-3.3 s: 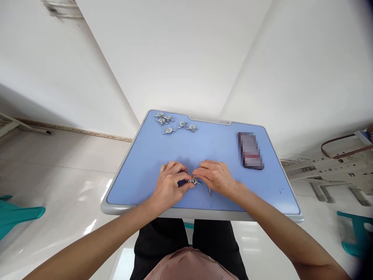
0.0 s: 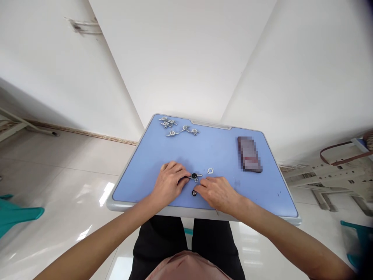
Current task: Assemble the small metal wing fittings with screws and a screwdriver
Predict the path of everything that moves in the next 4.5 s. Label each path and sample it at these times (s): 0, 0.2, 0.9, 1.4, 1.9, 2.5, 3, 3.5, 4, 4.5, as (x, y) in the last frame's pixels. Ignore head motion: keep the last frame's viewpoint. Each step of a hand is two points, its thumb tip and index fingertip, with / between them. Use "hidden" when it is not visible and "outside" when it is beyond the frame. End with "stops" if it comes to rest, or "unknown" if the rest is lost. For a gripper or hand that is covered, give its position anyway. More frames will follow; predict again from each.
small red-handled screwdriver: (216, 209) (216, 200) (202, 197) (221, 199) (226, 196) (220, 187) (216, 190) (228, 186) (220, 190) (221, 201)
small silver cover plate: (210, 170) (210, 170) (210, 170) (210, 170) (210, 170) (206, 174) (206, 174) (212, 178) (214, 178) (209, 183)
small dark metal ring: (194, 193) (202, 182) (195, 176) hidden hidden hidden hidden hidden hidden hidden
left hand: (187, 176)/(191, 177) (188, 175)/(190, 177) (188, 175)/(190, 179) (192, 179)/(194, 176) (195, 176)/(197, 176) (194, 177)/(199, 171) (188, 176)/(194, 171) (187, 176)/(192, 172) (189, 181)/(195, 177) (196, 186)/(196, 185)
right hand: (202, 190)/(199, 192) (203, 181)/(205, 185) (198, 175)/(202, 184) (215, 177)/(212, 182) (220, 177)/(216, 177) (214, 172)/(212, 173) (207, 176)/(204, 174) (218, 172)/(217, 169) (214, 180)/(212, 176) (211, 185)/(211, 185)

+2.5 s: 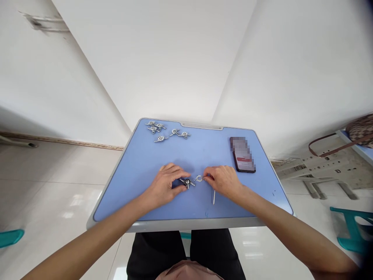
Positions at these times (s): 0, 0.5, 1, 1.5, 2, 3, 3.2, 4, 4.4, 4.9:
small red-handled screwdriver: (214, 192) (210, 196) (222, 190) (214, 195) (215, 209) (204, 204) (201, 202) (202, 190) (205, 202) (202, 203)
small silver cover plate: (199, 179) (199, 179) (205, 183) (207, 183) (202, 191) (193, 185) (190, 184) (188, 180) stops
left hand: (185, 184)/(191, 178) (179, 184)/(185, 178) (178, 185)/(183, 180) (180, 191)/(186, 185) (187, 196)/(188, 194) (172, 186)/(185, 177) (175, 188)/(190, 179) (186, 184)/(188, 178) stops
right hand: (207, 176)/(205, 177) (200, 182)/(197, 179) (210, 176)/(210, 173) (207, 185)/(206, 181) (203, 193)/(204, 192) (197, 186)/(191, 190) (195, 183)/(191, 188) (195, 177)/(195, 184) (194, 183)/(192, 181) (193, 182)/(193, 181)

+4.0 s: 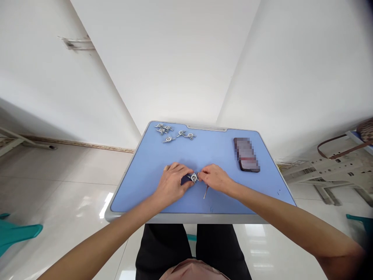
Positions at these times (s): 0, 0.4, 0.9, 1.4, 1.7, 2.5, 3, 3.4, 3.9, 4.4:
small red-handled screwdriver: (207, 187) (210, 199) (208, 200) (208, 199) (207, 200) (206, 202) (207, 202) (208, 203) (234, 184) (229, 202)
right hand: (200, 174)/(201, 182) (199, 181)/(198, 178) (198, 180)/(199, 179) (198, 181)/(199, 181) (199, 180)/(199, 182) (199, 180)/(200, 183) (198, 181)/(200, 184) (198, 182)/(200, 185) (224, 169)/(225, 174) (220, 185)/(218, 189)

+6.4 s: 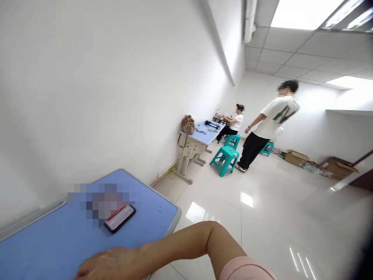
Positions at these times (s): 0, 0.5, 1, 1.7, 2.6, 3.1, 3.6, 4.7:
small red-handled screwdriver: outside (64, 279) outside outside hidden hidden hidden hidden
right hand: outside (71, 274)/outside outside outside outside unknown

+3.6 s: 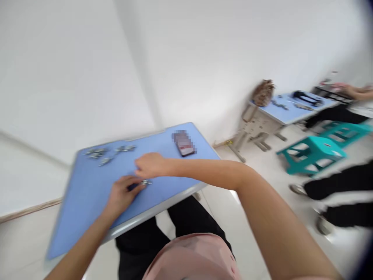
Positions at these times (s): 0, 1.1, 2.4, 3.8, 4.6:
small red-handled screwdriver: hidden hidden (143, 168) (146, 172) (149, 176)
right hand: (136, 173)/(141, 172) (134, 175)/(139, 171) (140, 169)/(142, 171) (145, 173)/(154, 169) (150, 177)/(150, 179)

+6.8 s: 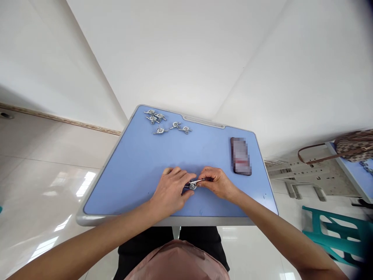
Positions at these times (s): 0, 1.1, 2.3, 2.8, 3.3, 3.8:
small red-handled screwdriver: (202, 180) (207, 187) (200, 177) (202, 176) (206, 182) (211, 185)
left hand: (192, 189)/(195, 182) (196, 186)/(197, 187) (195, 181)/(195, 186) (195, 182)/(194, 182) (193, 186)/(198, 183) (198, 187)/(197, 183)
right hand: (196, 183)/(197, 184) (202, 187)/(202, 192) (202, 179)/(198, 180) (202, 178)/(198, 181) (204, 184)/(202, 190) (204, 185)/(201, 187)

